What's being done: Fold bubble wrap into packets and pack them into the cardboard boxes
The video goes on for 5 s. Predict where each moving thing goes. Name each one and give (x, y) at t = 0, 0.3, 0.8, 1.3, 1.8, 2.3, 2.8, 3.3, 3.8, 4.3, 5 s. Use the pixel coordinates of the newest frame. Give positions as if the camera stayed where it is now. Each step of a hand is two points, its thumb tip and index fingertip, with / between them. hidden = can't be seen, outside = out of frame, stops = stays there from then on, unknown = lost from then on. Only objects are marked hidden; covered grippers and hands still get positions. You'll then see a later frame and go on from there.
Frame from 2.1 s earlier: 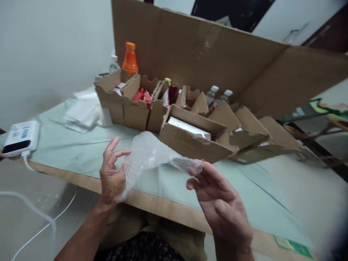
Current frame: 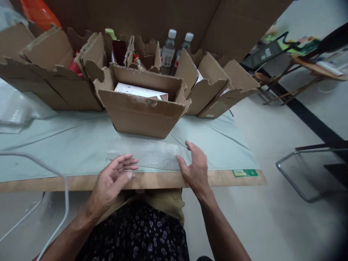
clear bubble wrap sheet: (150, 154) (145, 151) (143, 152) (111, 170) (90, 158) (90, 148) (92, 145) (92, 147) (90, 143) (37, 123) outside
left hand: (130, 169)/(131, 155) (122, 163)/(126, 156) (116, 156)/(111, 153) (83, 146)/(80, 138) (92, 192)/(98, 172) (89, 165)/(87, 158) (87, 165)/(77, 153) (83, 167)/(87, 162) (86, 156)/(90, 152) (53, 155)/(32, 143) (24, 158)/(22, 151)
right hand: (179, 156)/(183, 143) (168, 164)/(163, 157) (172, 152)/(171, 149) (137, 187)/(135, 160) (109, 174)/(107, 169) (112, 172)/(102, 162) (109, 168)/(101, 164) (103, 161)/(96, 162) (106, 159)/(98, 151) (47, 130)/(43, 124) (27, 110)/(17, 101)

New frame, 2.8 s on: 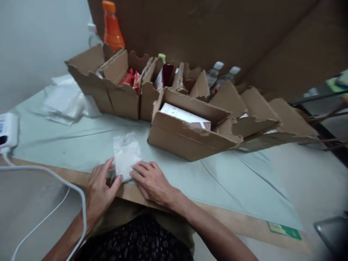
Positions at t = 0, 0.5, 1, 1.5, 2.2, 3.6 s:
clear bubble wrap sheet: (127, 156) (127, 159) (129, 156) (91, 127) (5, 123) (5, 123)
clear bubble wrap sheet: (90, 107) (90, 107) (90, 107) (90, 107) (90, 107) (69, 150)
left hand: (119, 175)/(113, 160) (116, 177)/(121, 173) (120, 166)/(123, 162) (95, 158)/(83, 144) (70, 154)/(70, 147) (55, 157)/(64, 150)
right hand: (136, 183)/(129, 177) (132, 174)/(126, 173) (137, 174)/(132, 164) (95, 134)/(93, 128) (87, 115)/(83, 106) (96, 123)/(93, 112)

